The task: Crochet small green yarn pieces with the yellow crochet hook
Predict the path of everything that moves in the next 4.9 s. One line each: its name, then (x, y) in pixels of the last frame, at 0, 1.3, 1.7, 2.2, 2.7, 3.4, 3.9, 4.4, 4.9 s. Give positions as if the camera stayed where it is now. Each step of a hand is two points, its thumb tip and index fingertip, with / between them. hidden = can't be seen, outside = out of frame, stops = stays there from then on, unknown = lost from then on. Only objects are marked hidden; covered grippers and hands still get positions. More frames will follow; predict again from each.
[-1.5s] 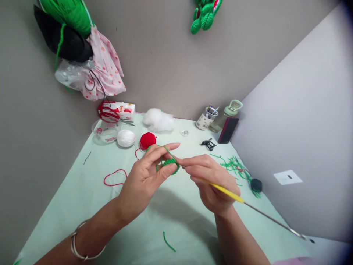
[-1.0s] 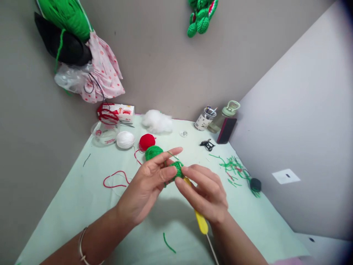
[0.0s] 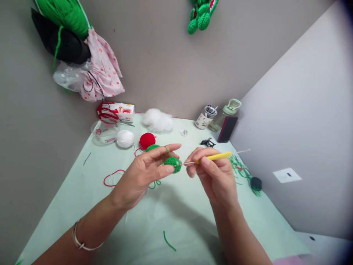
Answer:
yellow-handled crochet hook: (215, 157) (216, 170) (214, 156) (214, 200) (216, 207) (230, 162) (222, 167) (217, 159) (218, 162)
small green crocheted piece: (173, 165) (177, 171) (172, 169) (168, 166) (176, 171) (170, 174) (179, 175) (174, 172) (169, 170)
left hand: (178, 166)/(180, 146) (184, 176)/(180, 146) (184, 174)/(179, 144) (181, 167)/(177, 143) (180, 167)/(187, 152) (170, 164)/(184, 154) (186, 183)/(187, 151) (184, 179)/(182, 147) (180, 174)/(180, 148)
right hand: (201, 159)/(194, 161) (190, 167)/(183, 165) (199, 159)/(191, 164) (183, 175)/(173, 173) (191, 179)/(180, 175) (211, 163)/(202, 164) (197, 168)/(191, 167) (201, 162)/(193, 165) (198, 165)/(187, 169)

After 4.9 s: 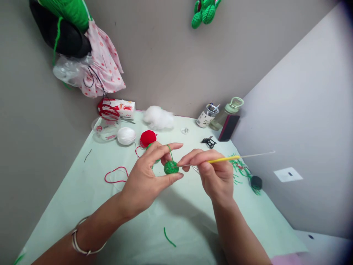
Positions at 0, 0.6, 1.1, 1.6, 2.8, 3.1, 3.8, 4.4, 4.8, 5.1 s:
yellow-handled crochet hook: (222, 160) (216, 158) (219, 167) (219, 157) (213, 216) (241, 209) (203, 224) (238, 207) (223, 165) (218, 173)
small green crocheted piece: (171, 168) (172, 171) (179, 168) (177, 166) (175, 162) (176, 166) (179, 169) (176, 170) (174, 167) (172, 164)
left hand: (183, 172)/(182, 145) (187, 174)/(183, 147) (185, 168)/(187, 147) (183, 170)/(185, 145) (180, 165)/(185, 149) (180, 167)/(181, 145) (186, 166)/(184, 146) (188, 179)/(181, 140) (184, 172)/(173, 135) (183, 167)/(170, 136)
right hand: (201, 163)/(190, 167) (195, 163)/(186, 165) (193, 164)/(187, 162) (203, 158)/(196, 159) (188, 174)/(178, 176) (202, 182)/(190, 178) (185, 182)/(175, 190) (203, 183)/(194, 179) (196, 165)/(190, 163) (191, 168)/(184, 164)

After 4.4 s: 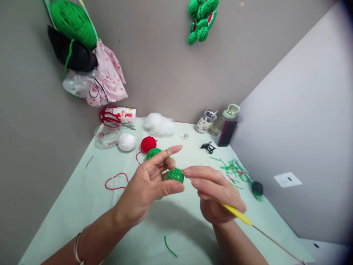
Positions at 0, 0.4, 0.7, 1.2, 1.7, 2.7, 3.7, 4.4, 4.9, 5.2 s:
yellow-handled crochet hook: (233, 211) (219, 171) (215, 178) (220, 192) (219, 208) (218, 206) (222, 217) (216, 227) (220, 222) (213, 223)
small green crocheted piece: (175, 176) (173, 173) (172, 170) (171, 173) (176, 170) (177, 175) (175, 175) (172, 176) (168, 173) (165, 171)
left hand: (187, 184)/(180, 147) (183, 178)/(173, 143) (182, 173)/(170, 143) (186, 178)/(168, 144) (180, 171)/(174, 147) (181, 173)/(182, 149) (182, 179)/(181, 147) (183, 183)/(174, 141) (179, 180)/(173, 140) (177, 171)/(170, 139)
right hand: (201, 189)/(192, 184) (195, 171)/(188, 169) (190, 173)/(183, 170) (193, 181)/(186, 178) (194, 184)/(183, 180) (196, 183)/(185, 177) (196, 195)/(191, 186) (186, 194)/(181, 187) (190, 195)/(187, 186) (188, 194)/(182, 186)

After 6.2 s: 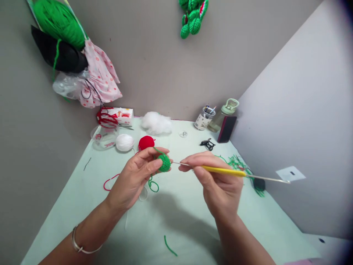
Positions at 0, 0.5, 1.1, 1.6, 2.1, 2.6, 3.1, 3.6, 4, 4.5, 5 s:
yellow-handled crochet hook: (223, 171) (217, 175) (216, 176) (218, 178) (217, 177) (216, 182) (202, 182) (214, 170) (223, 170) (217, 170) (218, 171)
left hand: (165, 157)/(168, 152) (167, 162)/(168, 154) (167, 159)/(169, 157) (167, 158)/(169, 158) (168, 160)/(170, 159) (169, 162)/(169, 158) (175, 168)/(172, 159) (173, 164)/(169, 146) (172, 163)/(166, 143) (169, 161)/(169, 158) (166, 158)/(172, 158)
right hand: (195, 167)/(190, 163) (188, 169)/(182, 165) (187, 169)/(180, 166) (188, 170)/(181, 165) (188, 170)/(180, 166) (188, 172)/(181, 167) (181, 164)/(175, 164) (191, 162)/(186, 157) (205, 163)/(192, 158) (197, 165)/(186, 164) (197, 165)/(186, 167)

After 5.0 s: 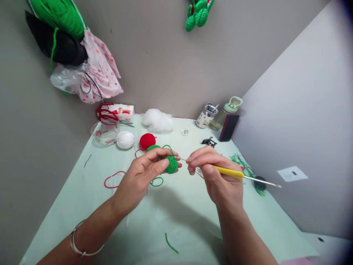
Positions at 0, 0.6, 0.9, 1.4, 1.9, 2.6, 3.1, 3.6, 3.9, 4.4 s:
yellow-handled crochet hook: (226, 172) (228, 171) (227, 171) (227, 171) (222, 168) (214, 177) (217, 165) (216, 162) (224, 160) (231, 176)
small green crocheted piece: (171, 165) (169, 165) (169, 165) (169, 166) (168, 167) (176, 168) (178, 174) (176, 168) stops
left hand: (170, 157)/(176, 156) (169, 156)/(176, 156) (169, 156)/(176, 157) (167, 156)/(176, 159) (168, 155)/(177, 158) (176, 167)/(175, 139) (181, 177)/(177, 139) (176, 169)/(174, 135) (172, 166)/(172, 136) (171, 165)/(173, 138)
right hand: (203, 164)/(192, 167) (205, 163)/(194, 166) (203, 166)/(191, 168) (203, 166)/(190, 170) (203, 165)/(194, 168) (185, 168)/(180, 164) (191, 167)/(187, 164) (199, 163)/(192, 161) (205, 162)/(197, 162) (202, 172)/(190, 171)

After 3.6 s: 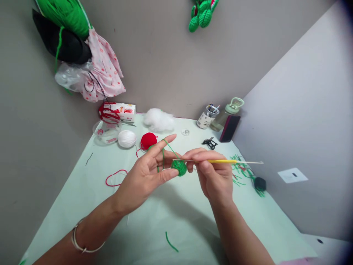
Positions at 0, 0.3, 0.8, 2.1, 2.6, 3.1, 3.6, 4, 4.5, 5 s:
yellow-handled crochet hook: (220, 161) (228, 159) (234, 175) (201, 203) (208, 206) (239, 202) (230, 163) (226, 167) (205, 199) (218, 155)
small green crocheted piece: (179, 167) (177, 166) (177, 166) (180, 165) (176, 170) (174, 170) (170, 171) (179, 173) (181, 173) (175, 172)
left hand: (179, 168)/(176, 134) (175, 165)/(175, 135) (174, 164)/(176, 138) (178, 161)/(179, 143) (176, 159)/(185, 149) (172, 159)/(181, 146) (171, 158)/(182, 148) (180, 159)/(191, 154) (182, 164)/(180, 146) (176, 162)/(181, 147)
right hand: (202, 162)/(195, 160) (208, 161)/(200, 161) (206, 170)/(193, 170) (186, 174)/(177, 172) (190, 180)/(178, 175) (208, 179)/(200, 176) (211, 163)/(204, 164) (200, 163)/(194, 161) (185, 171)/(178, 166) (201, 156)/(194, 159)

